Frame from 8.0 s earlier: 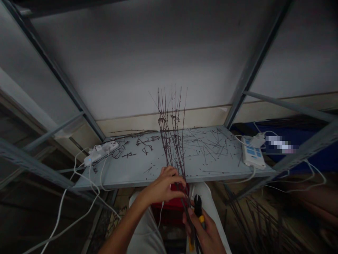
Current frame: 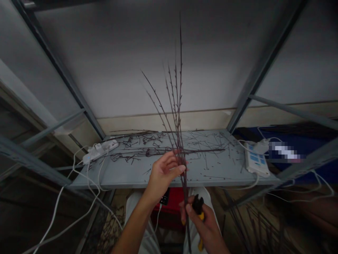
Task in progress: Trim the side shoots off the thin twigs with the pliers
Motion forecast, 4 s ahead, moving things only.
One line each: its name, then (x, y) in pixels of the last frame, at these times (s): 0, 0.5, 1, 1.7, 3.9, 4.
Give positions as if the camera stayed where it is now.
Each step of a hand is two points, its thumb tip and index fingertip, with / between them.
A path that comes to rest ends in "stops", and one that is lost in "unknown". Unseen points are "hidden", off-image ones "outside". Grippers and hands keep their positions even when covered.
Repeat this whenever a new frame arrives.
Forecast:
yellow-handled cutting pliers: (198, 214) (203, 223) (194, 181) (196, 188) hidden hidden
bunch of thin dark twigs: (181, 155) (168, 151) (176, 168) (177, 179) (188, 186) (188, 186)
left hand: (185, 167)/(181, 152) (176, 164)/(172, 159) (179, 176)/(176, 167) (176, 181)/(172, 181) (191, 192)/(190, 192) (191, 193)/(189, 191)
right hand: (188, 203)/(183, 206) (192, 211)/(190, 213) (179, 177)/(181, 172) (182, 183)/(186, 183) unknown

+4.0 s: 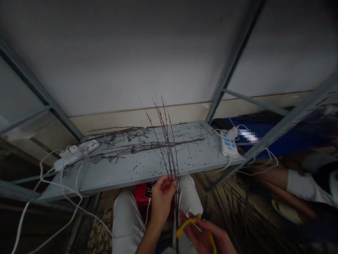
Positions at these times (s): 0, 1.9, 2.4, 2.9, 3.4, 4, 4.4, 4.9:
yellow-handled cutting pliers: hidden hidden (170, 141) (172, 140) (173, 141) (174, 145) (182, 144) (168, 135)
bunch of thin dark twigs: (174, 176) (155, 155) (155, 151) (157, 148) (152, 151) (151, 152) (147, 148) (154, 150)
left hand: (176, 182)/(175, 181) (156, 156)/(154, 154) (156, 154)/(155, 152) (157, 151)/(156, 151) (155, 152)/(151, 152) (154, 152)/(149, 154) (150, 150)/(145, 153) (155, 159)/(152, 162)

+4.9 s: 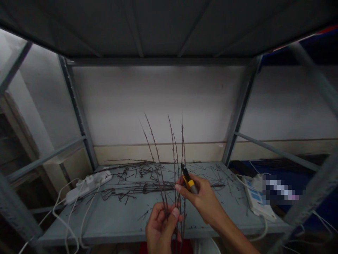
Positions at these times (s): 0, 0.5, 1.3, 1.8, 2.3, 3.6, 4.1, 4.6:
yellow-handled cutting pliers: (189, 181) (191, 183) (189, 188) (196, 179) (198, 181) (204, 194) (203, 198) (206, 176)
bunch of thin dark twigs: (175, 195) (174, 203) (174, 192) (180, 188) (184, 189) (187, 198) (187, 200) (190, 195)
left hand: (177, 207)/(172, 211) (172, 208)/(167, 206) (178, 210)/(173, 211) (187, 218)/(180, 220) (184, 203)/(178, 195) (191, 201)/(179, 207) (189, 202)/(177, 208) (194, 205)/(182, 212)
right hand: (177, 184)/(179, 185) (179, 188)/(181, 188) (175, 200)/(180, 189) (182, 183)/(184, 177) (183, 184)/(186, 180) (212, 198)/(199, 181) (210, 199)/(199, 191) (194, 179)/(195, 175)

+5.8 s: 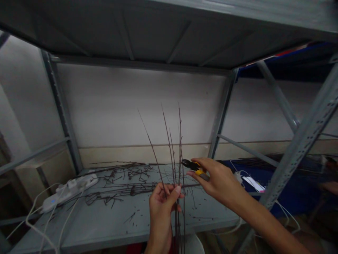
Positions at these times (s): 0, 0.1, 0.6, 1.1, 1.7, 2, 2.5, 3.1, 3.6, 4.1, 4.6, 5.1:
yellow-handled cutting pliers: (196, 169) (197, 170) (194, 175) (196, 162) (191, 157) (194, 154) (199, 151) (199, 156) (199, 161) (199, 162) (206, 168) (206, 166)
bunch of thin dark twigs: (175, 185) (176, 184) (172, 185) (171, 181) (171, 183) (174, 182) (180, 180) (182, 184) (180, 210) (174, 225) (169, 217) (169, 207)
left hand: (179, 186)/(171, 195) (180, 187)/(171, 196) (179, 189)/(168, 199) (175, 186)/(164, 197) (178, 192)/(168, 202) (181, 194)/(169, 204) (187, 193)/(177, 199) (184, 186)/(176, 187) (175, 216)/(173, 206) (173, 247)/(160, 227) (165, 223)/(157, 221) (166, 212)/(164, 211)
right hand: (190, 172)/(190, 163) (194, 172)/(193, 162) (197, 175)/(190, 161) (185, 164)/(187, 166) (181, 163)/(184, 160) (184, 157)/(186, 156) (186, 155)/(188, 153) (187, 160)/(189, 160) (186, 163)/(189, 161) (186, 164)/(191, 162) (193, 167)/(198, 167) (194, 166)/(198, 167)

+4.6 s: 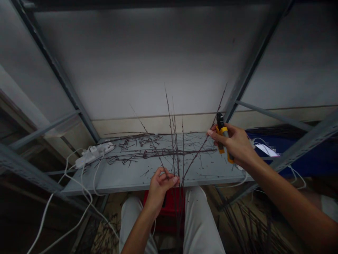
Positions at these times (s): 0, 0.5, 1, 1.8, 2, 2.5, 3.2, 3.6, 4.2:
yellow-handled cutting pliers: (223, 131) (223, 129) (226, 128) (230, 129) (228, 130) (198, 156) (192, 150) (197, 136) (202, 124)
bunch of thin dark twigs: (180, 173) (180, 165) (182, 162) (184, 156) (185, 156) (181, 162) (179, 158) (182, 154) (182, 153)
left hand: (176, 178)/(168, 176) (177, 169)/(175, 168) (179, 160)/(178, 160) (182, 155)/(180, 154) (182, 155)/(181, 155) (186, 159)/(184, 159) (180, 155)/(179, 154) (185, 155)/(185, 155) (191, 158)/(188, 158)
right hand: (208, 130)/(212, 131) (209, 129)/(212, 131) (212, 129)/(214, 131) (215, 129)/(216, 131) (216, 130)/(218, 126) (201, 155)/(192, 144) (194, 152)/(190, 149) (184, 141)/(186, 139) (189, 126)/(190, 127)

